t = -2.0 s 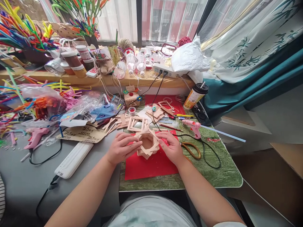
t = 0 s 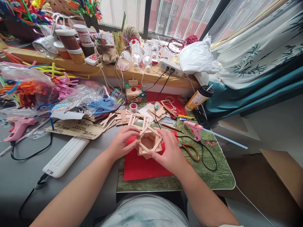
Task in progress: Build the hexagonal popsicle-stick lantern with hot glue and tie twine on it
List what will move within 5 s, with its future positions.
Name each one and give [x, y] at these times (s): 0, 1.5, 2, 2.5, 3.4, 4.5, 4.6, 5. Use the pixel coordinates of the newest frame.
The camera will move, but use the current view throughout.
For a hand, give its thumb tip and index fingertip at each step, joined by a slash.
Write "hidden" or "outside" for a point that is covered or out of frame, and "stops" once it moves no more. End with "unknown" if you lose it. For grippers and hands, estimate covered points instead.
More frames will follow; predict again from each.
left hand: [139, 141]/[141, 137] [141, 145]/[145, 146] [137, 142]/[139, 138] [137, 144]/[140, 141] stops
right hand: [148, 151]/[155, 130] [177, 130]/[177, 129] [164, 139]/[161, 136] [163, 141]/[161, 138] stops

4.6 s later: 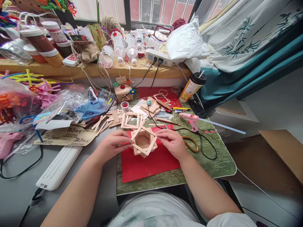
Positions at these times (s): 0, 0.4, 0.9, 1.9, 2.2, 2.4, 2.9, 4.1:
pink hot glue gun with long glue stick: [191, 120] [191, 120] [191, 120] [191, 120] [194, 119] [194, 118] [188, 143] [180, 148]
left hand: [130, 145]/[134, 143] [129, 144]/[134, 142] [129, 144]/[135, 142] [139, 154]/[145, 150] [147, 157]/[150, 152] [148, 156]/[150, 153] [147, 156]/[150, 154] [145, 154]/[147, 152]
right hand: [159, 137]/[156, 135] [159, 137]/[156, 136] [160, 137]/[156, 135] [196, 129]/[204, 124] [188, 123]/[191, 122] [191, 123]/[192, 123] [182, 149]/[175, 142] [173, 152]/[171, 153]

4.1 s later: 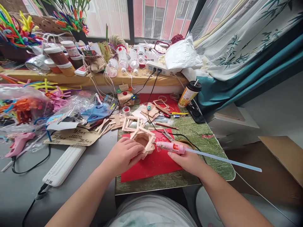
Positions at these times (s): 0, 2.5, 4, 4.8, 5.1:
pink hot glue gun with long glue stick: [174, 148] hidden [190, 125] stops
left hand: [143, 154]/[144, 152] [144, 156]/[146, 154] [148, 155]/[149, 153] [131, 146]/[131, 139] [130, 145]/[132, 142]

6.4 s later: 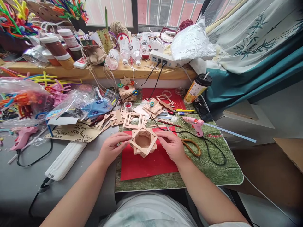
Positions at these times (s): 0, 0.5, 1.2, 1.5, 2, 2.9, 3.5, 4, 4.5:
right hand: [159, 137]/[156, 135] [159, 138]/[156, 135] [158, 139]/[157, 137] [155, 140]/[158, 137] [154, 140]/[157, 137] [158, 138]/[157, 136] [159, 139]/[157, 137] [159, 142]/[156, 136] [157, 144]/[152, 142]

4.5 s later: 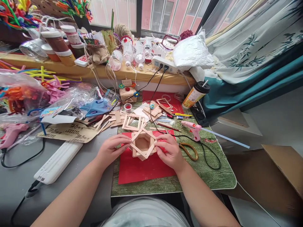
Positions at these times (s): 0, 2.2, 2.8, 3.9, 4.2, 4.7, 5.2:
pink hot glue gun with long glue stick: [193, 127] [152, 145] [151, 146] [151, 145] [151, 144] [179, 131] [194, 127]
right hand: [157, 147]/[153, 145] [155, 149]/[146, 149] [151, 151]/[147, 155] [151, 150]/[144, 152] [152, 150]/[151, 151] [170, 136]/[165, 126] [187, 130]/[185, 124]

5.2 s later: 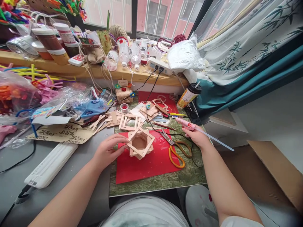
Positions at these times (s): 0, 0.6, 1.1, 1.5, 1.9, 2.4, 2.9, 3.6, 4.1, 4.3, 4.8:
right hand: [182, 129]/[180, 123] [182, 130]/[183, 130] unknown

